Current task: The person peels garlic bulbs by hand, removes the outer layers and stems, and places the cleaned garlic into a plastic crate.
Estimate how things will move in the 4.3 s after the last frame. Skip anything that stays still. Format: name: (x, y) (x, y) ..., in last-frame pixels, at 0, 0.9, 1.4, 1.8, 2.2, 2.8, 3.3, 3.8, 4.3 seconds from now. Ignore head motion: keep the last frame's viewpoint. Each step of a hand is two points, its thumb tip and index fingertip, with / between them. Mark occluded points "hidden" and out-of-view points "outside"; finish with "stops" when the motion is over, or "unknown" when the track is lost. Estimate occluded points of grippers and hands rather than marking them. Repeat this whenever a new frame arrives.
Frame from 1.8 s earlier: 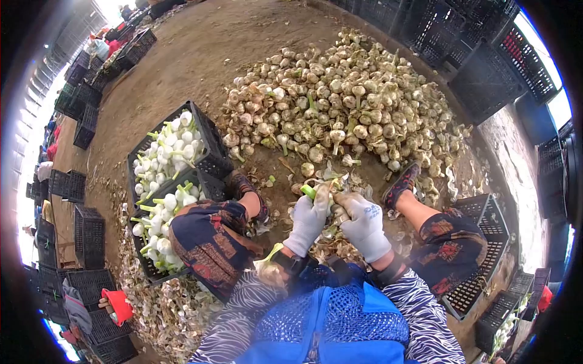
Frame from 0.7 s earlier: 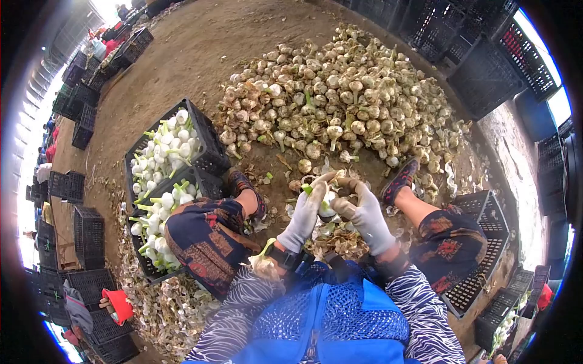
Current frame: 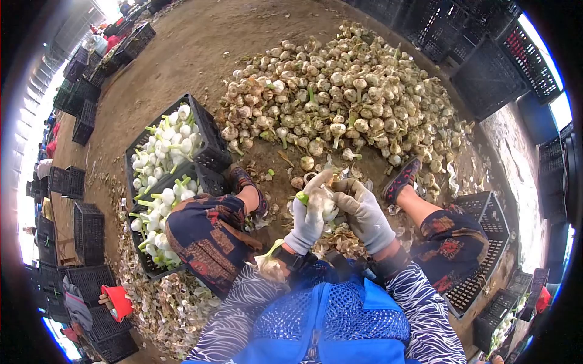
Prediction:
garlic bulb with green stem: (326, 207) (323, 199) (322, 219) (323, 219) (329, 208) (312, 193) (321, 197) (319, 191) (328, 196)
left hand: (317, 192)/(324, 173) (314, 188)/(321, 171) (331, 187)/(342, 207) (329, 187)/(341, 201) (327, 189)/(336, 172) (299, 179)/(312, 170) (313, 188)/(316, 170) (322, 191)/(319, 172) (343, 207)/(327, 178)
right hand: (340, 194)/(334, 186) (338, 203)/(337, 191) (339, 222)/(331, 212) (338, 213)/(332, 208) (361, 182)/(354, 178) (333, 192)/(329, 181) (328, 197)/(324, 189) (347, 185)/(333, 182) (344, 187)/(337, 186)

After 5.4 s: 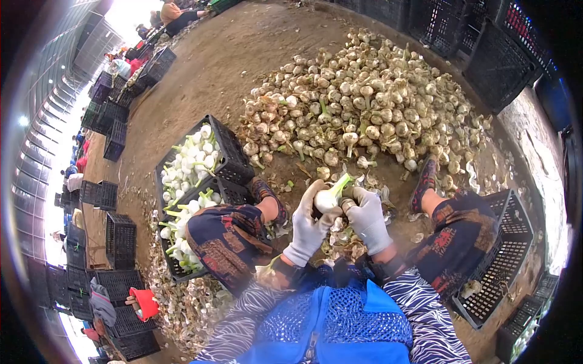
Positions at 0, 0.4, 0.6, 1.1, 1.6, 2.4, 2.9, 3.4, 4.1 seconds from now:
garlic bulb with green stem: (326, 201) (328, 198) (325, 197) (325, 213) (333, 242) (325, 226) (329, 199) (313, 205) (191, 161)
left hand: (336, 208)/(320, 183) (310, 189)/(325, 188) (313, 188)/(320, 185) (317, 190)/(332, 200) (331, 223)/(352, 237) (321, 203)/(336, 210) (323, 195)/(335, 188) (302, 189)/(328, 184) (186, 167)/(197, 154)
right hand: (343, 200)/(340, 197) (341, 207)/(335, 201) (335, 218)/(328, 212) (341, 229)/(327, 228) (336, 183)/(339, 167) (336, 218)/(333, 212) (338, 219)/(337, 210) (364, 206)/(361, 189) (356, 207)/(351, 205)

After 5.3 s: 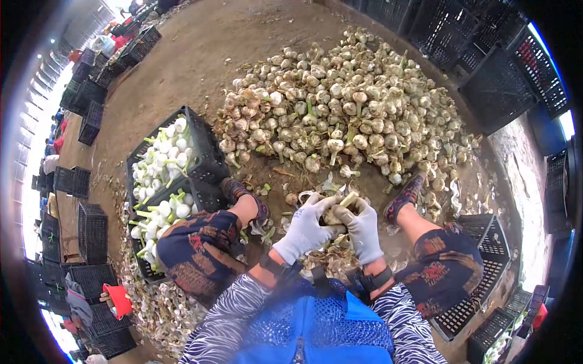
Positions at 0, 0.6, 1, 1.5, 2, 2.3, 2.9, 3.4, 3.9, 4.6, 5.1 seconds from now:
garlic bulb with green stem: (333, 215) (331, 229) (316, 219) (318, 224) (285, 206) (279, 198) (269, 207) (282, 209) (309, 226) (308, 233) (312, 237)
brownish garlic bulb: (291, 198) (291, 198) (291, 198) (291, 198) (291, 198) (291, 198) (291, 198) (301, 189) (322, 209) (318, 218) (323, 218)
left hand: (342, 229)/(337, 198) (339, 254)/(333, 221) (304, 211)/(328, 214) (324, 234)/(323, 210) (270, 203)/(289, 193) (262, 198)/(279, 188) (254, 193)/(246, 186) (271, 190)/(268, 181) (324, 223)/(318, 198) (324, 229)/(311, 208) (307, 208)/(320, 204)
right hand: (340, 206)/(342, 199) (346, 232)/(338, 223) (344, 233)/(335, 225) (336, 241)/(329, 234) (341, 241)/(339, 235) (306, 237)/(308, 211) (310, 208)/(310, 197) (303, 182)/(300, 182) (335, 203)/(326, 200) (331, 220)/(324, 212) (335, 222)/(327, 222)

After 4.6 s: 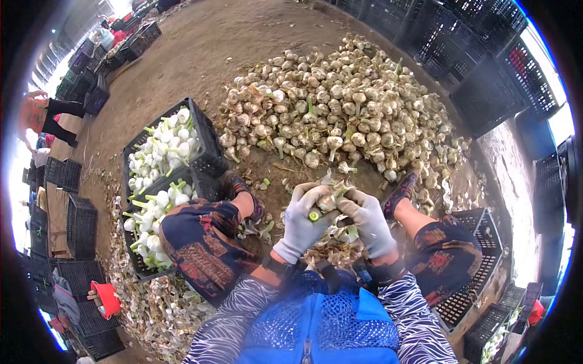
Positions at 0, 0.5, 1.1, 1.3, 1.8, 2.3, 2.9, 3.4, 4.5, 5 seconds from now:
garlic bulb with green stem: (316, 218) (318, 224) (313, 226) (320, 232) (316, 235) (312, 232) hidden hidden (311, 221) (213, 182)
brownish garlic bulb: (328, 200) (332, 202) (327, 207) (326, 204) (326, 210) (324, 210) (317, 209) (311, 210) (320, 201) (309, 197)
left hand: (335, 210)/(323, 189) (317, 192)/(327, 190) (315, 192)/(329, 196) (324, 199)/(328, 192) (332, 219)/(336, 197) (333, 223)/(332, 198) (318, 222)/(318, 206) (309, 209)/(313, 197) (301, 194)/(317, 189) (309, 194)/(318, 187)
right hand: (342, 200)/(334, 194) (344, 203)/(337, 205) (338, 222)/(331, 219) (339, 220)/(331, 217) (361, 209)/(347, 203) (346, 214)/(346, 198) (330, 211)/(329, 205) (325, 212)/(328, 200) (332, 189)/(329, 192) (333, 199)/(331, 189)

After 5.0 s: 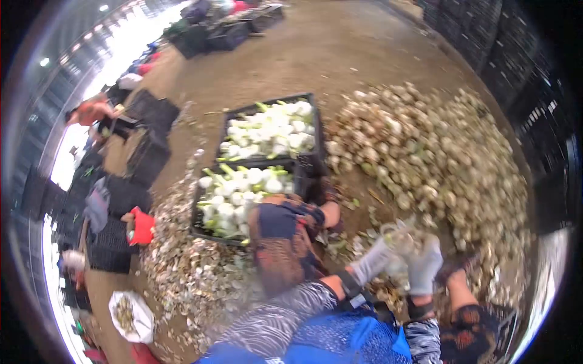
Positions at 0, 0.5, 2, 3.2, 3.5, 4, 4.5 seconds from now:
garlic bulb with green stem: (326, 189) (257, 118) hidden hidden hidden hidden hidden
brownish garlic bulb: (398, 238) (256, 109) hidden hidden hidden hidden hidden
large garlic bulb: hidden hidden (406, 231) (391, 252) (395, 263) (401, 245) (386, 243)
left hand: (402, 237)/(409, 232) (270, 106)/(257, 103) (413, 231)/(411, 210) (382, 229)/(398, 233) (397, 253)/(408, 253) (395, 237)/(406, 234) (386, 232)/(395, 228)
right hand: (417, 249)/(419, 240) (407, 247)/(407, 247) (429, 229)/(421, 226) (410, 266)/(406, 258) (442, 248)/(441, 241) (414, 253)/(413, 250) (413, 251)/(413, 249)

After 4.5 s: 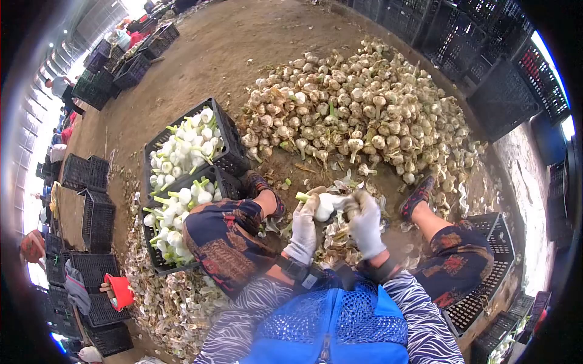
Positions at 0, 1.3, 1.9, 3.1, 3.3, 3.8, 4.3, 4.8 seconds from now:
large garlic bulb: (322, 207) (165, 244) hidden hidden hidden hidden hidden hidden
garlic bulb with long stem: hidden hidden (371, 181) (322, 207) (329, 219) (331, 222) (313, 217) (326, 230)
left hand: (312, 196)/(323, 189) (149, 243)/(152, 234) (205, 120)/(219, 106) (333, 220)/(314, 183) (343, 231)/(325, 192) (314, 216)/(339, 201) (297, 199)/(320, 206) (310, 207)/(336, 224)
right hand: (351, 204)/(350, 202) (353, 221)/(349, 214) (363, 188)/(371, 181) (337, 197)/(336, 194) (332, 208)/(332, 207) (346, 207)/(345, 202) (337, 217)/(330, 216) (355, 209)/(363, 195)

